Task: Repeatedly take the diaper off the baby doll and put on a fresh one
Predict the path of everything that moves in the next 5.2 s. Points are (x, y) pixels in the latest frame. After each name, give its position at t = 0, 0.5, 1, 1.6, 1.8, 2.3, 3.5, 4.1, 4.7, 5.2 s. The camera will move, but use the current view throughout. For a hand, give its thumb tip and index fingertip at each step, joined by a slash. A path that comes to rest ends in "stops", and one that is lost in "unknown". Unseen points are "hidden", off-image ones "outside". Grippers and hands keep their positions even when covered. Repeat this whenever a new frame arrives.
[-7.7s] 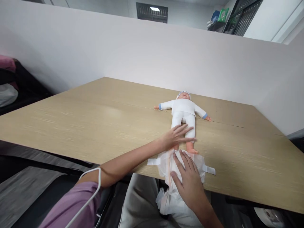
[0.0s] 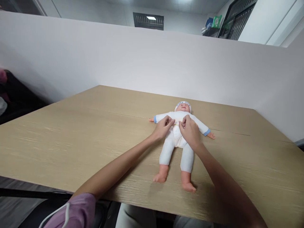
left hand: (176, 119)/(171, 124) (177, 149)/(170, 151) (177, 148)/(173, 148) (176, 146)/(175, 145) (176, 146)/(175, 146) (176, 145)/(173, 145) (176, 142)/(173, 143) (175, 140)/(173, 143) (176, 142)/(174, 144) (176, 141)/(172, 142)
right hand: (180, 123)/(181, 124) (184, 151)/(186, 152) (183, 150)/(183, 151) (182, 151)/(181, 147) (181, 151)/(181, 148) (183, 149)/(184, 149) (186, 145)/(189, 145) (186, 146)/(186, 147) stops

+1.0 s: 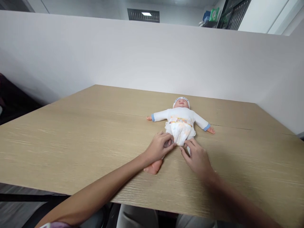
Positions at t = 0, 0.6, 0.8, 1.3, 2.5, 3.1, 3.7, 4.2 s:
left hand: (177, 145)/(173, 146) (175, 143)/(175, 143) (175, 143)/(174, 144) (175, 142)/(173, 142) (176, 139)/(173, 140) (174, 137)/(173, 140) (176, 139)/(174, 141) (175, 138)/(171, 140)
right hand: (183, 147)/(184, 148) (182, 148)/(181, 144) (181, 148)/(181, 145) (182, 145)/(184, 145) (186, 141)/(189, 142) (185, 142)/(186, 144) stops

